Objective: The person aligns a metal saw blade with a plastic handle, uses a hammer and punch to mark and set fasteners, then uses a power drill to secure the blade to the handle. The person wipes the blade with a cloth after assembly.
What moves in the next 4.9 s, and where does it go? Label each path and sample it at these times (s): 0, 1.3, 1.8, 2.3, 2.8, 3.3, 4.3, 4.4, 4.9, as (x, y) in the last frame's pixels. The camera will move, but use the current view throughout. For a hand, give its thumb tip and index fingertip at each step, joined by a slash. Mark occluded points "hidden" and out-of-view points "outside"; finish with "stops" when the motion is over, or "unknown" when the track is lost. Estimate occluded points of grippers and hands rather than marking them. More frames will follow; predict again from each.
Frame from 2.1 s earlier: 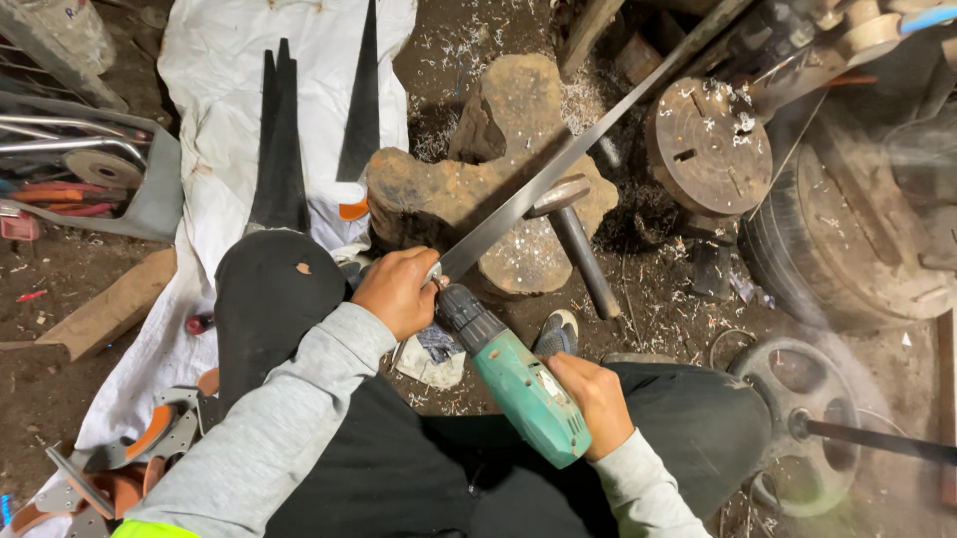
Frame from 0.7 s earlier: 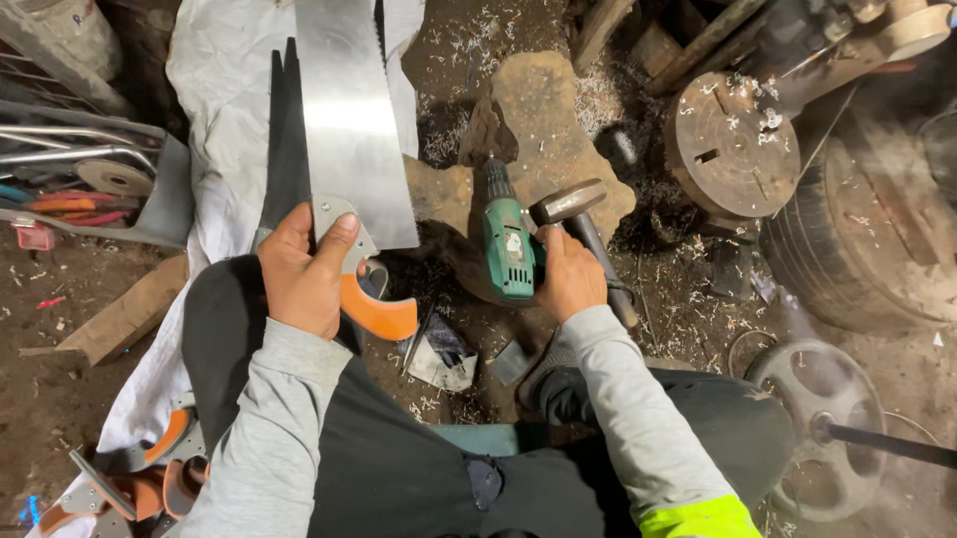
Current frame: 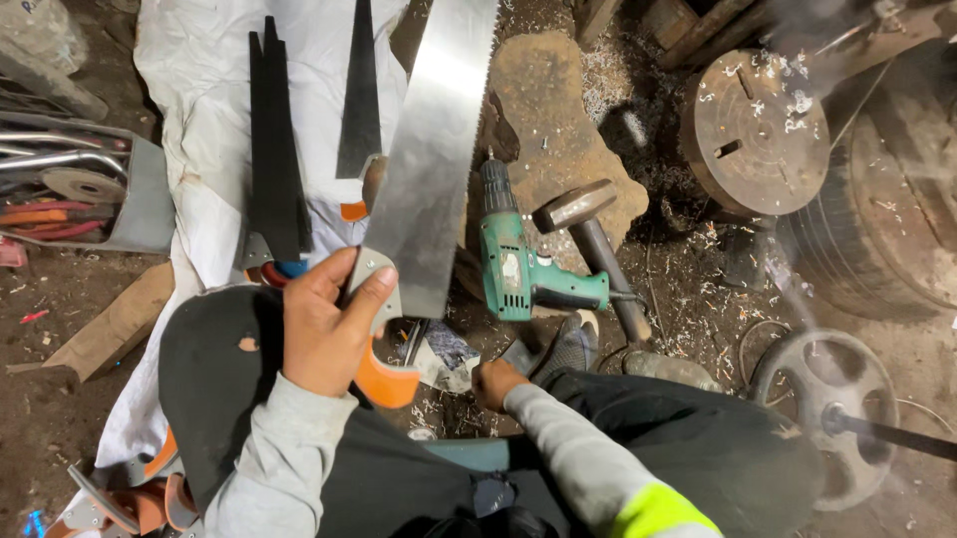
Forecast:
hand saw with silver blade and orange-grey handle: (423, 179) (466, 187) (489, 196) (493, 191) (486, 197) (400, 187) (441, 146) (454, 156) (555, 195)
left hand: (392, 276)/(394, 279) (385, 263)/(414, 296) (419, 270)/(433, 294) (429, 268)/(434, 300) (431, 268)/(445, 288) (396, 271)/(401, 257) (394, 251)/(407, 288) (429, 283)/(422, 291) (471, 349)/(489, 315)
right hand: (476, 390)/(474, 387) (494, 420)/(494, 404) (450, 351)/(453, 341) (457, 343)/(459, 333) (443, 342)/(469, 343) (457, 395)/(465, 386) (437, 358)/(431, 342) (434, 349)/(429, 338) (487, 372)/(492, 354)

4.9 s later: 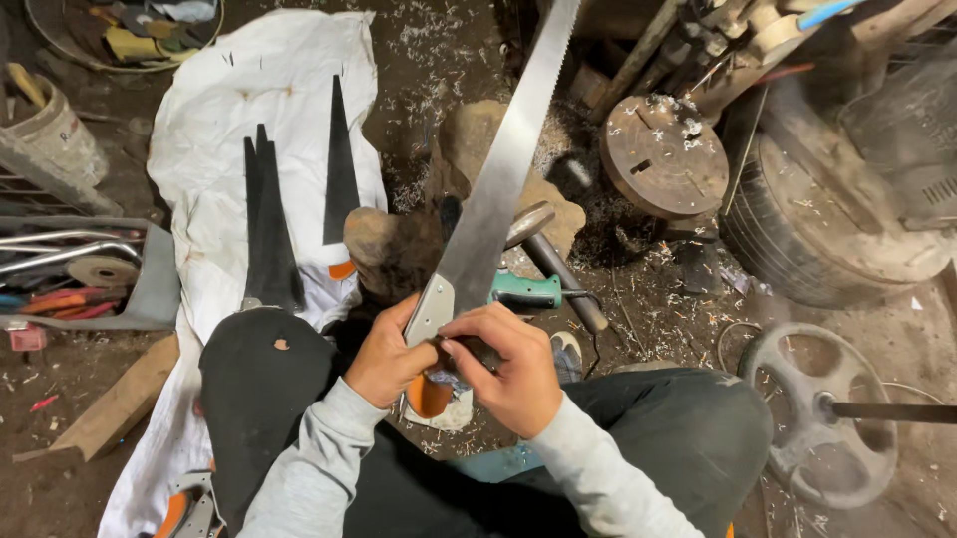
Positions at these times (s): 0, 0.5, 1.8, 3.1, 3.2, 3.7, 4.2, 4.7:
hand saw with silver blade and orange-grey handle: (490, 209) (497, 219) (447, 195) (467, 203) (471, 203) (501, 211) stops
green power drill: (519, 290) (519, 290) (487, 268) (504, 406) (500, 409) (501, 420) stops
left hand: (443, 344)/(454, 313) (446, 353)/(463, 315) (417, 301)/(415, 309) (420, 295)/(409, 293) (421, 296)/(410, 296) (422, 313)/(411, 305) (420, 317)/(409, 310) (417, 320)/(412, 309)
right hand: (449, 345)/(450, 328) (443, 337)/(444, 323) (514, 313)/(514, 249) (511, 441)/(510, 405) (513, 439)/(510, 401) (507, 445)/(506, 422) (506, 450)/(507, 428) (506, 450)/(512, 427)

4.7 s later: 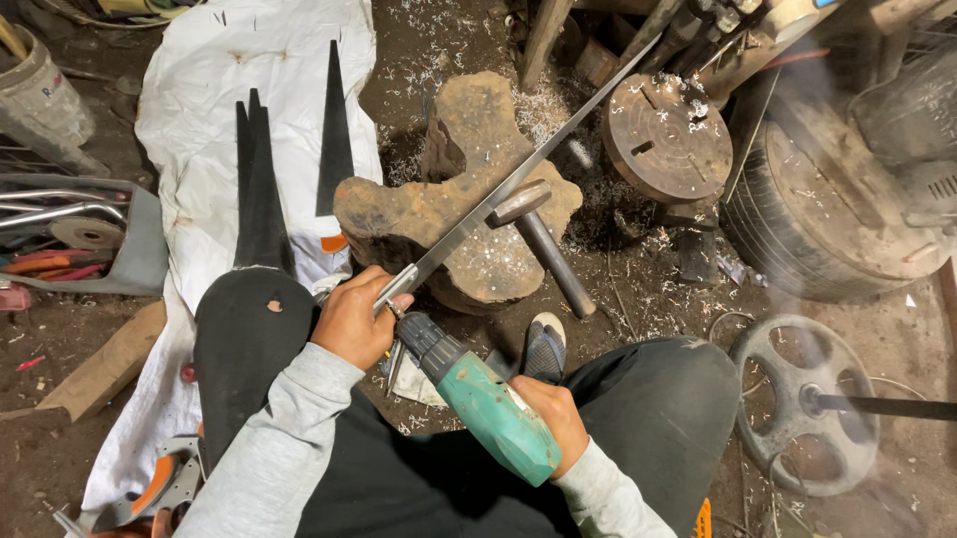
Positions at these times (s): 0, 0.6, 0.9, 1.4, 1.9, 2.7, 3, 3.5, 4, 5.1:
hand saw with silver blade and orange-grey handle: (498, 196) (495, 199) (494, 205) (494, 208) (486, 211) (479, 224) stops
left hand: (411, 298)/(405, 288) (409, 299)/(402, 289) (408, 301)/(403, 292) (408, 302)/(403, 295) (404, 304)/(399, 295) (404, 306)/(396, 300) (404, 305)/(394, 302) (401, 304)/(390, 303) stops
right hand: (496, 428)/(502, 406) (493, 423)/(496, 392) (495, 426)/(497, 391) (491, 422)/(498, 398) (494, 419)/(495, 387) (496, 408)/(492, 374) (496, 405)/(492, 373) (496, 411)/(503, 385) stops

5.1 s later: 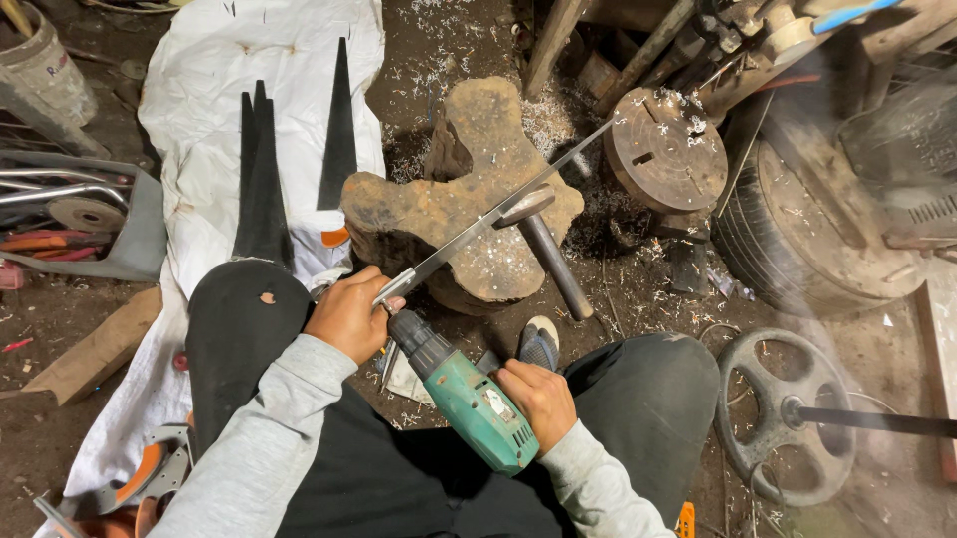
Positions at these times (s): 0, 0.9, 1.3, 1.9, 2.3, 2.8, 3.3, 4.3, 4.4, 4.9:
hand saw with silver blade and orange-grey handle: (483, 223) (481, 230) (484, 205) (499, 203) (513, 249) (417, 175) (454, 200) (448, 213) (442, 218) (432, 228)
green power drill: (471, 398) (470, 399) (469, 398) (547, 368) (548, 369) (505, 383) (488, 387) (472, 380) stops
left hand: (401, 300)/(392, 301) (400, 302)/(391, 302) (398, 296)/(388, 294) (407, 310)/(406, 280) (410, 333)/(419, 284) (401, 297)/(392, 264) (401, 297)/(379, 280) (383, 306)/(365, 290) (383, 306)/(368, 285) (373, 315)/(359, 296)
right hand: (489, 404)/(500, 383) (491, 401)/(501, 380) (486, 403)/(487, 372) (523, 392)/(529, 374) (521, 388)/(534, 366) (491, 412)/(498, 376) (476, 420)/(480, 383) (487, 407)/(485, 377) stops

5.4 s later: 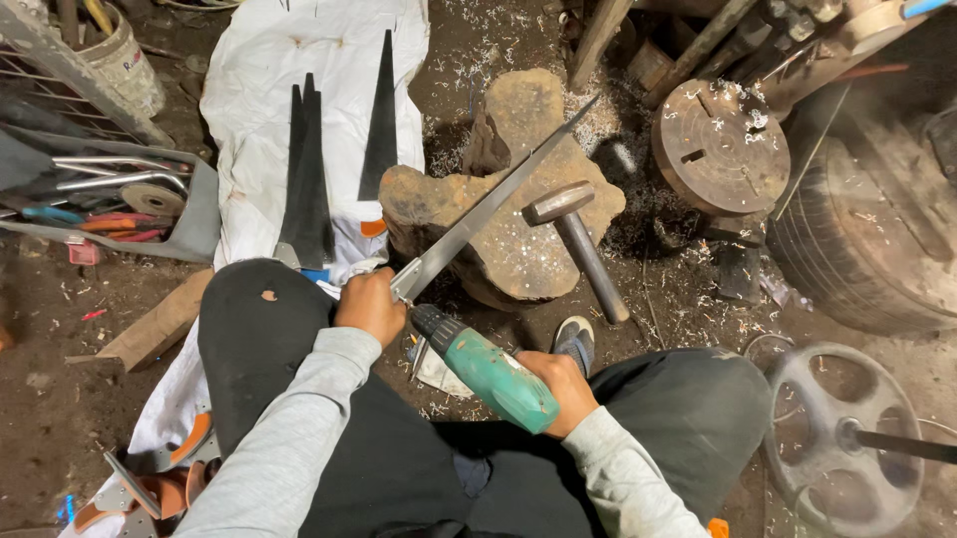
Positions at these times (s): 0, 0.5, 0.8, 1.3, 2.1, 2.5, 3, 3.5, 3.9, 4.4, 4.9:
right hand: (507, 393)/(517, 377) (505, 398)/(509, 378) (500, 399)/(510, 379) (499, 400)/(507, 380) (496, 398)/(504, 378) (495, 399)/(504, 383) (494, 397)/(502, 377) (494, 399)/(502, 378) (492, 398)/(504, 379) (491, 398)/(495, 368) (495, 400)/(499, 380)

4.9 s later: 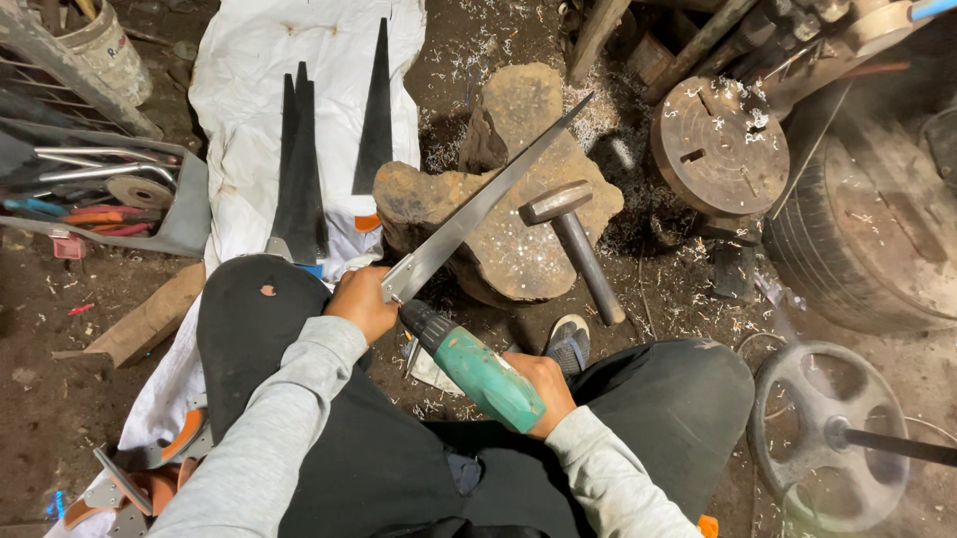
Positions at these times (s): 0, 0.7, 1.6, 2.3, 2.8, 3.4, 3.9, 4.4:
hand saw with silver blade and orange-grey handle: (462, 220) (462, 219) (460, 220) (451, 168) (425, 149) (510, 198) (561, 229) (617, 264)
green power drill: (480, 371) (480, 368) (483, 365) (542, 296) (503, 264) (511, 278) (526, 250) (526, 250)
left hand: (397, 302)/(401, 277) (396, 302)/(402, 277) (397, 301)/(400, 278) (392, 257)/(397, 263) (342, 239)/(376, 252) (399, 259)/(427, 289) (415, 274)/(464, 308) (469, 389)/(466, 330)
right hand: (490, 400)/(494, 381) (492, 400)/(489, 370) (498, 406)/(493, 376) (544, 333)/(562, 291) (540, 304)/(542, 257) (537, 300)/(544, 248) (592, 266)/(583, 244) (612, 298)/(612, 297)

